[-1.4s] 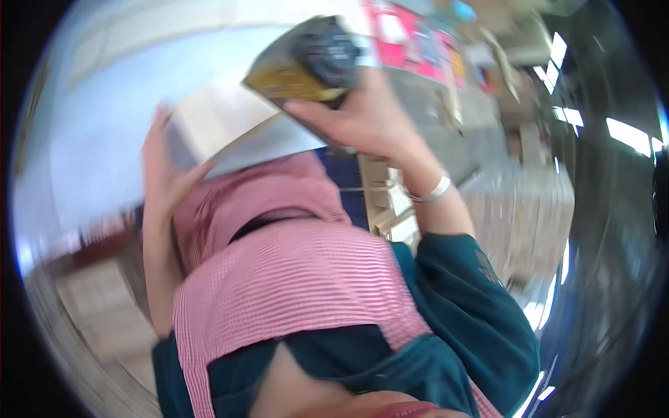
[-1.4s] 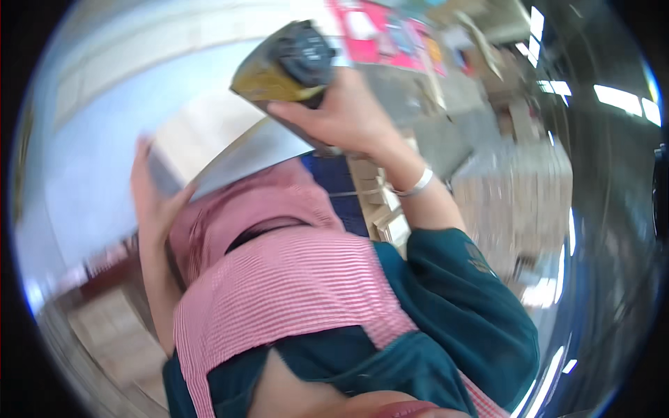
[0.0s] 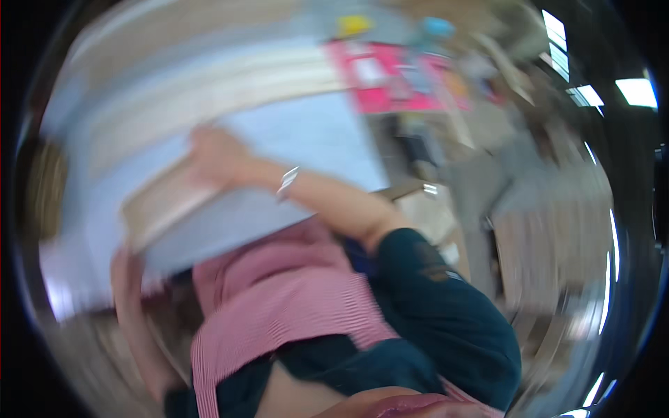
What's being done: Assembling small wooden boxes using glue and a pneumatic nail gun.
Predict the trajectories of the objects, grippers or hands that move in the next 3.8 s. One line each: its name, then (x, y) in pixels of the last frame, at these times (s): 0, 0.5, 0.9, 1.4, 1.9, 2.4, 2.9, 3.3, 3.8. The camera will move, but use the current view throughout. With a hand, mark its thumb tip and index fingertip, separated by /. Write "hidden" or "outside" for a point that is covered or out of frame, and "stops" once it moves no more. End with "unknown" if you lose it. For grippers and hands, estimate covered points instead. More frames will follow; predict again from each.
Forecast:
open rectangular wooden box: (170, 199) (186, 211) (186, 209) (187, 210) (181, 214) (190, 206) (191, 203) (195, 203) (201, 195)
left hand: (128, 241)/(136, 238) (148, 238)/(155, 251) (144, 220)/(148, 230) (149, 213)/(157, 214) (139, 236)/(147, 237) (156, 217)/(160, 225) (151, 214)/(156, 228) (151, 233)/(155, 233) (154, 241)/(153, 228)
right hand: (192, 172)/(197, 149) (193, 240)/(165, 186) (199, 237)/(166, 182) (201, 237)/(167, 184) (197, 231)/(166, 180) (167, 254)/(175, 233) (154, 248)/(168, 234) (227, 150)/(232, 135) (277, 151)/(276, 158)

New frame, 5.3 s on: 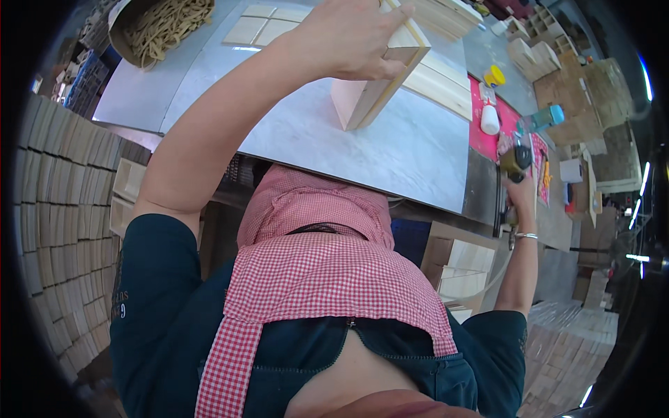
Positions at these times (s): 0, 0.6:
pneumatic nail gun: (515, 167) (523, 54)
right hand: (507, 181)/(514, 181) (514, 66)/(519, 54)

